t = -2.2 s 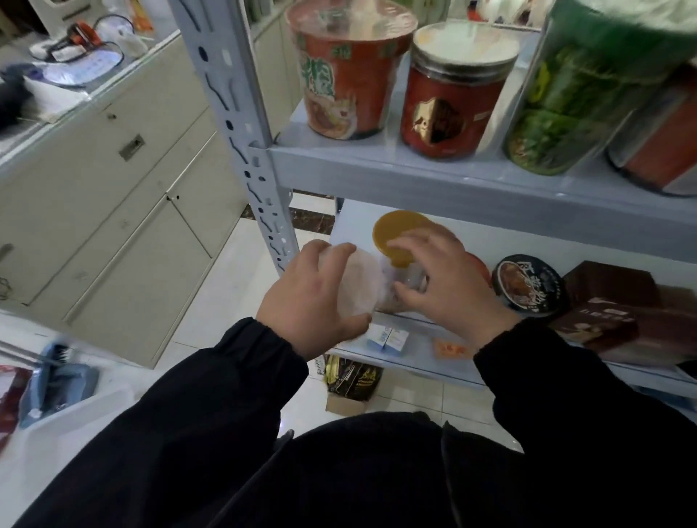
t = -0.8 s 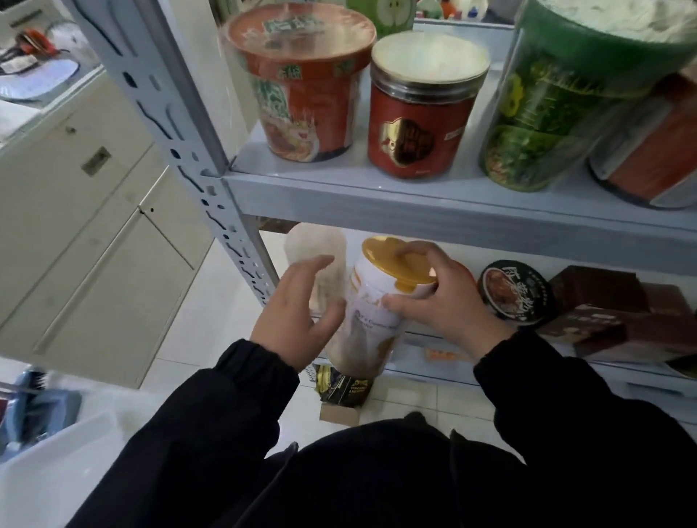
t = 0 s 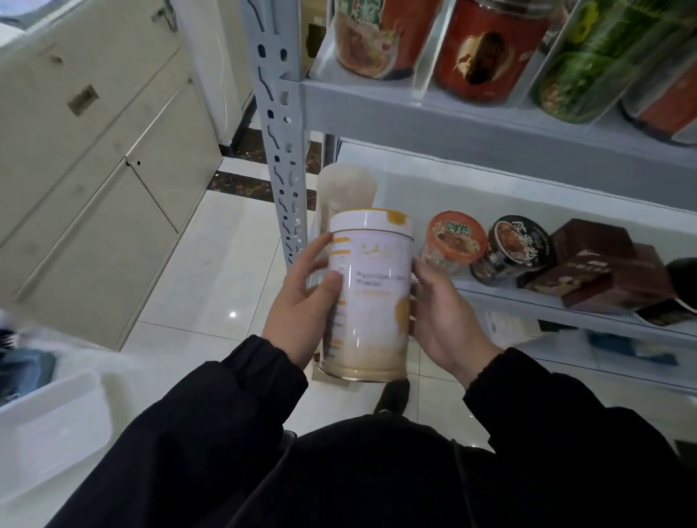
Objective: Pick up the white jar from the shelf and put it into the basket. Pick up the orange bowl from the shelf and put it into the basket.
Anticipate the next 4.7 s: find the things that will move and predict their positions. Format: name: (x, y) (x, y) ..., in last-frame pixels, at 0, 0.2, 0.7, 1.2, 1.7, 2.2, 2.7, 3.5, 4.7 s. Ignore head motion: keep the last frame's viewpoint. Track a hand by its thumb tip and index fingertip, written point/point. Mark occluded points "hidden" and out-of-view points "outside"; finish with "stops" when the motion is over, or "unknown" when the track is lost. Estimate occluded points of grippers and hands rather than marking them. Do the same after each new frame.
white can with yellow lid: (368, 295) (360, 307) (386, 302) (418, 304) (442, 304) (490, 289) (452, 253) (422, 223) (410, 219)
small orange noodle bowl: (453, 243) (453, 243) (453, 243) (453, 243) (453, 243) (453, 243) (453, 243) (448, 238) (537, 267)
left hand: (340, 269)/(334, 234) (335, 281)/(331, 248) (375, 291)/(369, 271) (399, 293)/(415, 302) (455, 301)/(417, 267) (524, 327)/(491, 224) (476, 279)/(454, 205) (446, 215)/(407, 181) (534, 245)/(511, 247)
right hand: (411, 261)/(383, 266) (404, 294)/(389, 277) (423, 293)/(403, 277) (467, 280)/(445, 264) (485, 320)/(471, 261) (499, 333)/(507, 244) (482, 287)/(472, 240) (456, 266)/(455, 232) (585, 247)/(557, 236)

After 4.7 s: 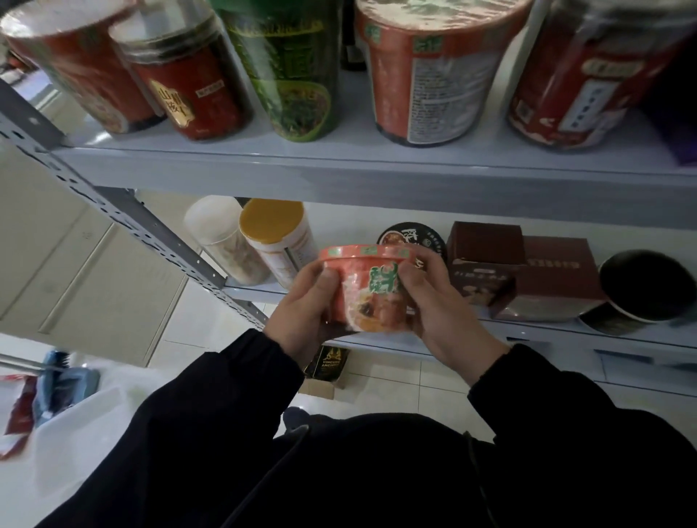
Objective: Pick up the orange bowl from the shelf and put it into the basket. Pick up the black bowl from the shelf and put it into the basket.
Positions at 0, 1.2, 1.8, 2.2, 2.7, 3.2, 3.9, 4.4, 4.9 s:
small orange noodle bowl: (368, 287) (391, 303) (413, 313) (404, 321) (370, 322) (351, 294) (357, 273) (347, 258) (344, 254)
black noodle bowl: (414, 238) (414, 238) (414, 238) (414, 238) (414, 238) (414, 238) (410, 256) (400, 267) (386, 283)
left hand: (339, 268)/(344, 267) (355, 305)/(355, 300) (379, 342)/(372, 299) (363, 325)/(356, 323) (390, 382)/(362, 299) (363, 333)/(341, 286) (359, 311)/(352, 269) (348, 294)/(360, 255) (347, 298)/(356, 251)
right hand: (398, 264)/(396, 250) (439, 281)/(416, 280) (435, 295)/(414, 288) (434, 294)/(414, 290) (376, 284)/(365, 288) (389, 279)/(385, 244) (399, 294)/(397, 255) (387, 304)/(394, 259) (372, 318)/(375, 266)

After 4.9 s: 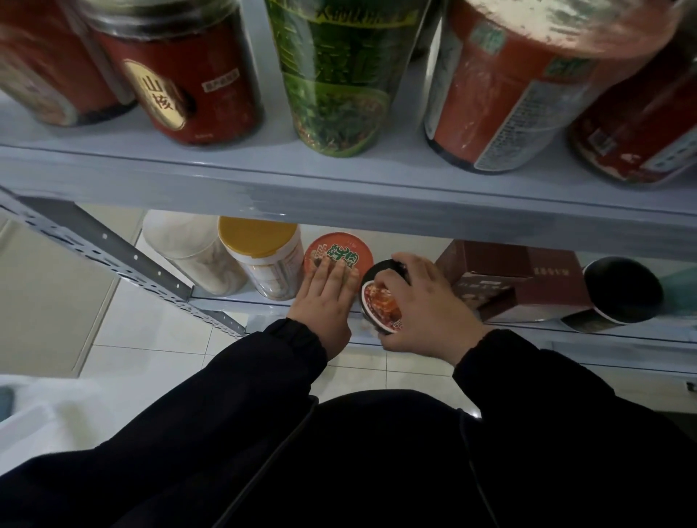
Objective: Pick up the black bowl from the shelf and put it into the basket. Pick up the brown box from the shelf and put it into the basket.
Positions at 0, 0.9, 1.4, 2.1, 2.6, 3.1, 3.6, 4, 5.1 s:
black noodle bowl: (390, 296) (463, 377) (447, 369) (395, 348) (361, 359) (356, 362) (346, 371) (338, 357) (418, 296)
left hand: (342, 310)/(351, 259) (481, 405)/(418, 355) (410, 347)/(402, 345) (369, 331)/(389, 331) (344, 387)/(331, 339) (310, 377)/(311, 350) (313, 405)/(313, 355) (301, 363)/(327, 364) (442, 344)/(411, 270)
right hand: (378, 336)/(377, 278) (488, 392)/(453, 313) (478, 321)/(439, 329) (414, 356)/(391, 328) (395, 351)/(372, 336) (394, 370)/(382, 339) (383, 379)/(373, 351) (373, 353)/(371, 348) (472, 331)/(470, 293)

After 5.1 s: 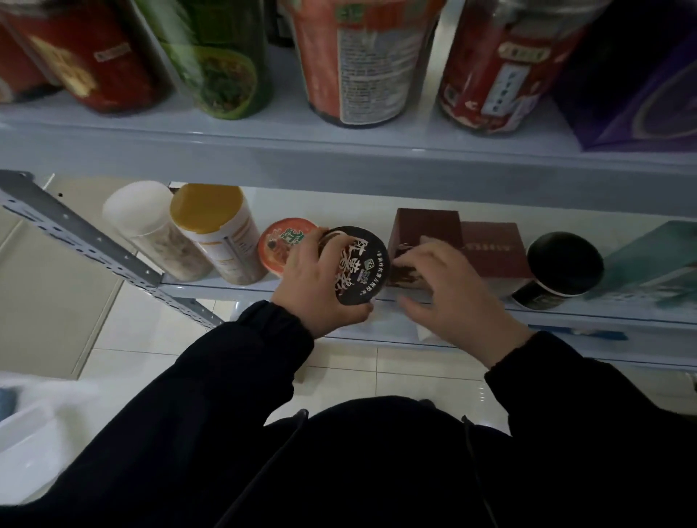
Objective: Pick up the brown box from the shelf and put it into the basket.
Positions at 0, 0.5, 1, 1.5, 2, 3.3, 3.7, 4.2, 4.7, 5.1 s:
black noodle bowl: (352, 266) (356, 249) (356, 243) (351, 248) stops
tall brown ginger tea box: (423, 240) (419, 249) (420, 259) (426, 300) (403, 343) (488, 373) (521, 399) (543, 417) (522, 410) (507, 408)
left hand: (371, 308)/(346, 242) (375, 277)/(350, 228) (378, 272)/(353, 215) (390, 275)/(367, 242) (382, 349)/(388, 338) (472, 378)/(483, 384) (577, 417)/(516, 372) (572, 437)/(544, 390) (498, 392)/(494, 360) (489, 396)/(486, 376)
right hand: (401, 296)/(399, 262) (425, 267)/(424, 221) (429, 265)/(423, 227) (459, 247)/(445, 229) (446, 332)/(414, 322) (564, 365)/(526, 379) (572, 397)/(557, 377) (618, 411)/(552, 372) (588, 385)/(576, 370) (571, 392)/(553, 368)

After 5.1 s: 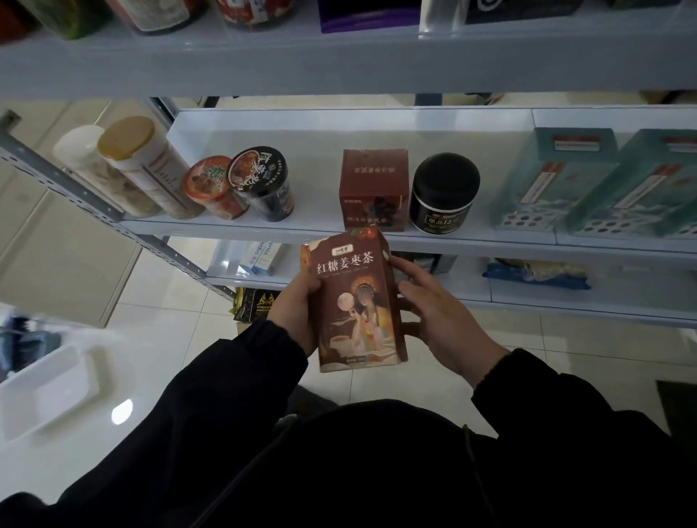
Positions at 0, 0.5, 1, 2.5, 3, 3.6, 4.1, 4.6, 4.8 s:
tall brown ginger tea box: (355, 299) (341, 276) (315, 224) (311, 172) stops
dark red shrink-wrapped tea box: (374, 188) (374, 188) (374, 188) (368, 193) (383, 214) (388, 281) (373, 272) (353, 275) (348, 278)
left hand: (327, 281)/(340, 273) (330, 278)/(318, 213) (306, 236)/(302, 180) (310, 195)/(316, 138) (329, 183)/(307, 127) (368, 270)/(360, 267) (338, 275)/(340, 271) (312, 261)/(325, 276) (301, 272)/(306, 259)
right hand: (397, 278)/(384, 258) (341, 299)/(360, 237) (328, 245)/(334, 188) (366, 218)/(369, 164) (390, 230)/(384, 167) (437, 217)/(416, 219) (407, 237)/(399, 226) (394, 240)/(386, 247) (386, 261)/(376, 257)

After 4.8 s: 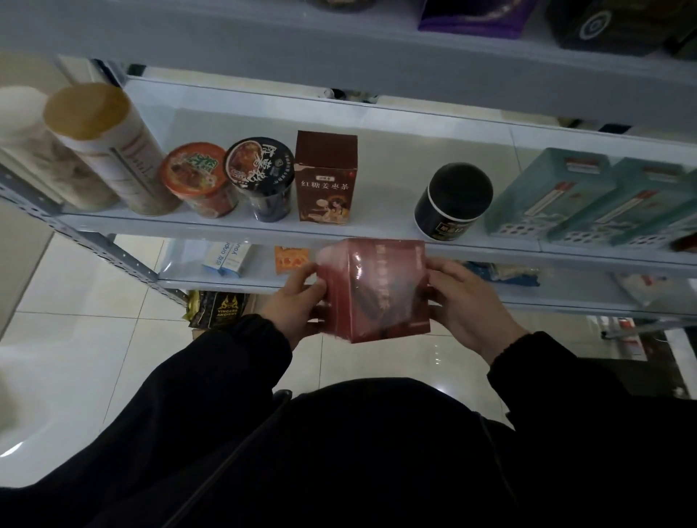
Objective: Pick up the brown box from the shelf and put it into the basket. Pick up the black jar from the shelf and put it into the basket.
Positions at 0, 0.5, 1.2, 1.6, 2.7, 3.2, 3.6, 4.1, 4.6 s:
dark red shrink-wrapped tea box: (375, 288) (377, 309) (360, 282) (352, 273) (404, 235) (397, 214) (395, 207) (391, 198) (393, 179)
left hand: (325, 283)/(329, 269) (338, 307)/(337, 288) (307, 276)/(310, 260) (293, 259)/(317, 271) (380, 247)/(367, 236) (368, 237)/(362, 219) (377, 278)/(386, 234) (369, 282)/(378, 232) (386, 251)/(392, 198)
right hand: (422, 272)/(411, 268) (410, 267)/(404, 262) (418, 255)/(401, 250) (404, 242)/(401, 244) (433, 217)/(430, 204) (410, 238)/(422, 212) (411, 236)/(417, 213) (419, 256)/(416, 222) (413, 245)/(413, 198)

